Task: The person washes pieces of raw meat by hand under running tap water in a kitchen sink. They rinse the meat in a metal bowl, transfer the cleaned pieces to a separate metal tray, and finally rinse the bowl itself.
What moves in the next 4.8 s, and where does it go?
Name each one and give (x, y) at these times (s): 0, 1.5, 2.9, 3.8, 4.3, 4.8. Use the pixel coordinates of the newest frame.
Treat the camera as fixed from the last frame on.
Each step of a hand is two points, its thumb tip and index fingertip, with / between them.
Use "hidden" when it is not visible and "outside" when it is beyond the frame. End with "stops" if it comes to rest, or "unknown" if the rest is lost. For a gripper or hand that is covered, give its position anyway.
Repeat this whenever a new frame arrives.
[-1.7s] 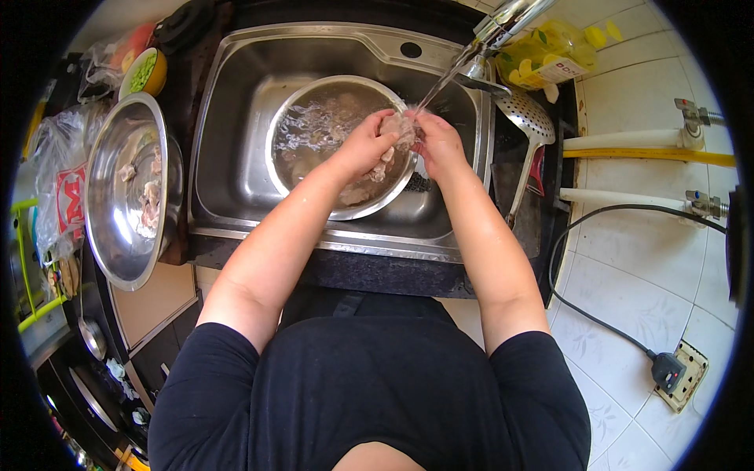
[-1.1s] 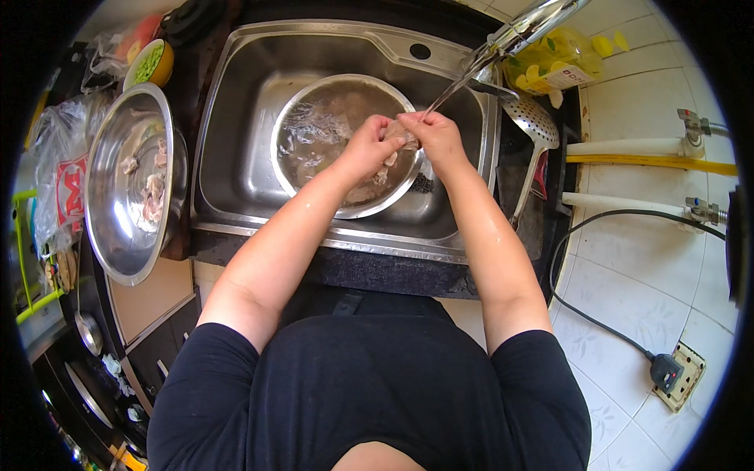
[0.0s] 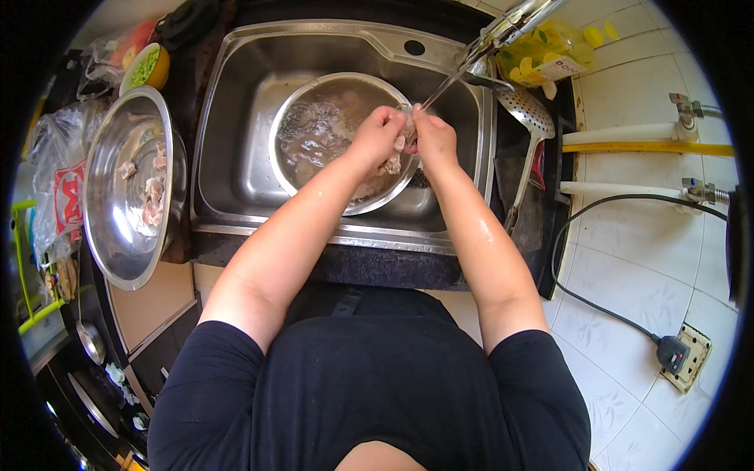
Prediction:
pale meat chunk: (403, 133) (369, 111) hidden hidden hidden hidden
small handful of meat pieces: hidden hidden (405, 125) (406, 119) (408, 122) (423, 129)
left hand: (401, 114)/(403, 119) (373, 108)/(365, 98) (402, 130)/(404, 127) (393, 123)/(396, 117) (414, 118)/(414, 109) (396, 114)/(408, 115)
right hand: (415, 109)/(405, 120) (415, 118)/(407, 125) (408, 135)/(414, 120) (413, 110)/(404, 117) (418, 110)/(402, 125) (449, 117)/(439, 123)

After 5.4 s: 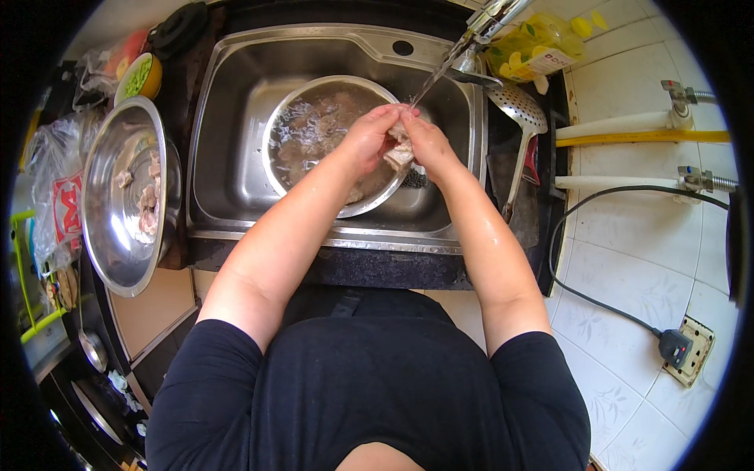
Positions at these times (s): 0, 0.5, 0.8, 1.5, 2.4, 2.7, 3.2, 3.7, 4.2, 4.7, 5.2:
small handful of meat pieces: (399, 147) (396, 140) (395, 125) (401, 126) (366, 113) (133, 134) (154, 164) stops
left hand: (395, 107)/(411, 108) (385, 113)/(393, 113) (368, 103)/(376, 107) (397, 114)/(400, 120) (372, 101)/(369, 104) (158, 117)/(133, 111) (285, 163)/(278, 147) (315, 123)/(298, 123) (340, 126)/(334, 129) (264, 136)/(269, 135) (276, 138)/(270, 135)
right hand: (405, 112)/(389, 120) (399, 115)/(391, 124) (414, 109)/(407, 115) (415, 105)/(402, 116) (412, 117)/(409, 116) (366, 139)/(379, 130) (334, 149)/(354, 131) (364, 116)/(379, 110) (352, 130)/(356, 132) (431, 123)/(432, 121) (504, 87)/(513, 87)

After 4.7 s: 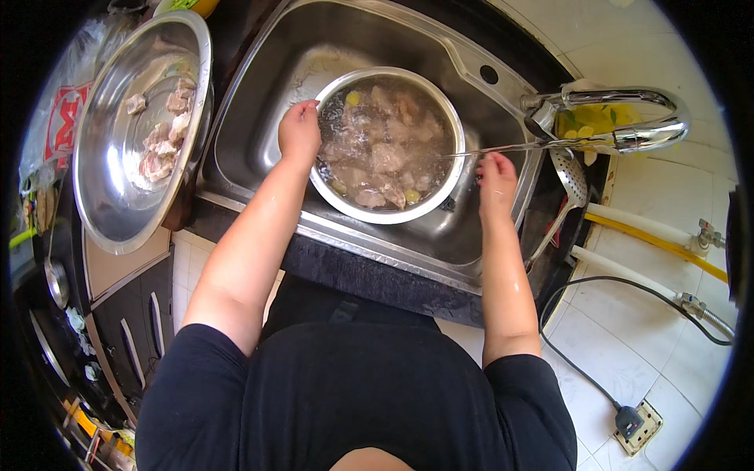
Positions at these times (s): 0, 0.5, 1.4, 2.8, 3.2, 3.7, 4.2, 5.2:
round steel bowl: (386, 145) (386, 143) (387, 144) (385, 144) (384, 144) (383, 143) (379, 141) (369, 135)
chrome faucet lever: (544, 134) (557, 144) (540, 135) stops
left hand: (312, 105)/(315, 105) (320, 110)/(312, 104) (320, 113)/(312, 106) (314, 107)/(314, 105) (316, 110)/(311, 102) (342, 106)/(350, 85) (366, 128)/(363, 95) (369, 121)/(354, 95)
right hand: (486, 157)/(486, 154) (571, 157)/(575, 157) (487, 176)/(501, 169) (445, 178)/(447, 183) (444, 176)/(446, 181) (444, 178)/(447, 184) (441, 174)/(444, 179) (425, 169)/(431, 177)

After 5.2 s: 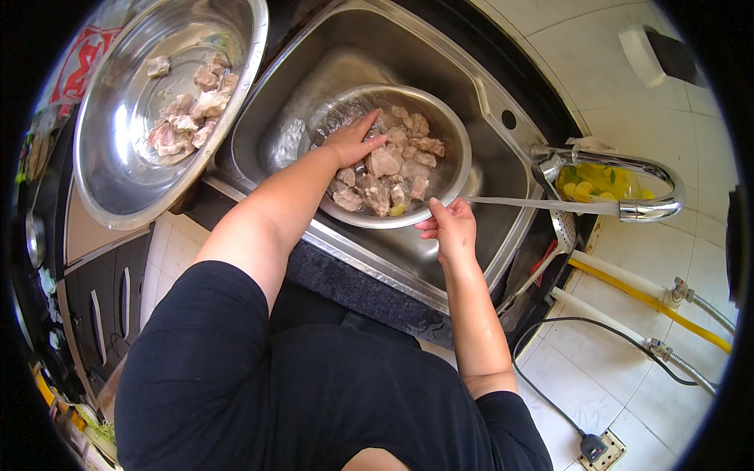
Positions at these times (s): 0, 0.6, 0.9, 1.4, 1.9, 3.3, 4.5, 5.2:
large handful of meat chunks: hidden hidden hidden (398, 173) (425, 179) (431, 182) (411, 200) (414, 198)
left hand: (385, 140)/(375, 111) (384, 137)/(373, 107) (388, 150)/(377, 112) (381, 160)/(371, 140) (427, 166)/(424, 162) (422, 160)/(433, 174) (433, 179)/(424, 176) (428, 179)/(425, 183)
right hand: (435, 198)/(438, 207) (434, 191)/(439, 193) (441, 205)/(445, 209) (399, 183)/(419, 165) (441, 170)/(430, 166) (450, 180)/(439, 187) (448, 170)/(436, 181) (448, 170)/(436, 181)

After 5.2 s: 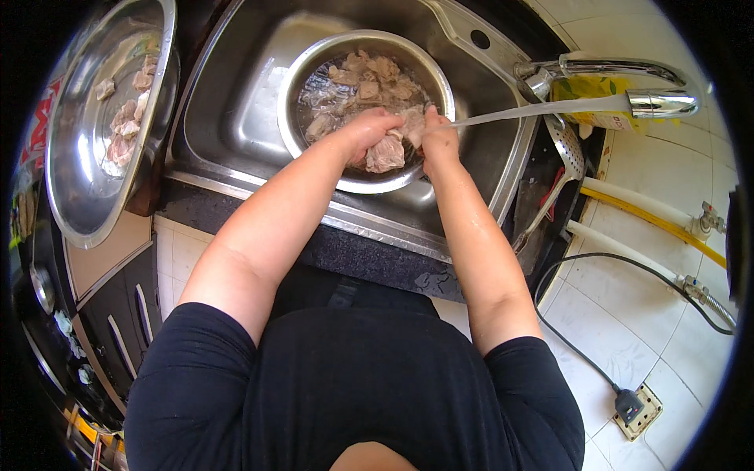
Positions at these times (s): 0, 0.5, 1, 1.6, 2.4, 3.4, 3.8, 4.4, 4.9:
large handful of meat chunks: (394, 142) (386, 150) (390, 144) (389, 154) (386, 145) (369, 104) (378, 108) (381, 122) (408, 135)
left hand: (404, 119)/(403, 124) (400, 113)/(405, 124) (403, 116)/(407, 120) (410, 124)/(413, 134) (401, 114)/(406, 118) (353, 76)/(370, 73) (360, 78)/(381, 78) (372, 89)/(387, 92) (412, 121)/(415, 108)
right hand: (426, 105)/(415, 121) (403, 113)/(407, 106) (418, 108)/(421, 112) (423, 106)/(415, 119) (416, 102)/(411, 108) (383, 162)/(387, 146) (418, 100)/(400, 108) (415, 105)/(409, 110) (422, 109)/(408, 114)

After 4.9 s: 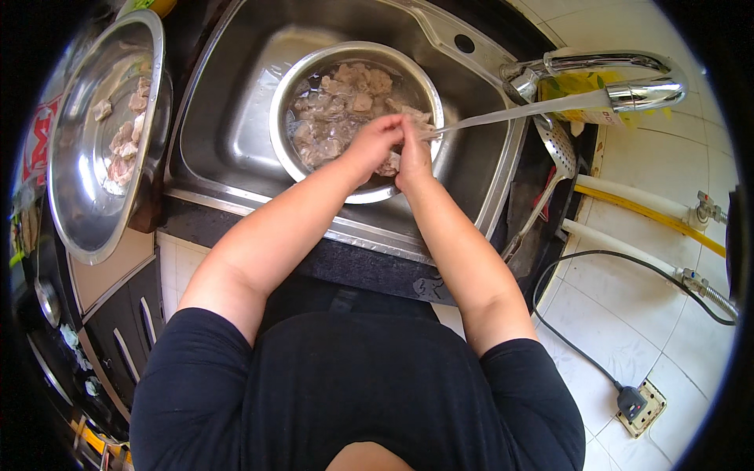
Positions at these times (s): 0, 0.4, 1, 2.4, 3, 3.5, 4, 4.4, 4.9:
large handful of meat chunks: (401, 144) (424, 149) (377, 136) (151, 33) (105, 109) stops
handful of meat pieces: hidden hidden hidden hidden hidden hidden (348, 137) (346, 139) (363, 159)
left hand: (401, 130)/(404, 117) (411, 97)/(422, 95) (398, 129)/(403, 143) (81, 91)/(93, 82) (289, 157)/(293, 145) (357, 136)/(361, 139) (364, 135)/(360, 138) (334, 119)/(346, 133) (374, 143)/(382, 151)
right hand: (410, 118)/(398, 123) (448, 125)/(428, 122) (416, 104)/(407, 108) (145, 56)/(198, 5) (330, 157)/(320, 136) (394, 114)/(385, 120) (380, 110)/(385, 105) (371, 120)/(376, 109) (380, 125)/(362, 129)

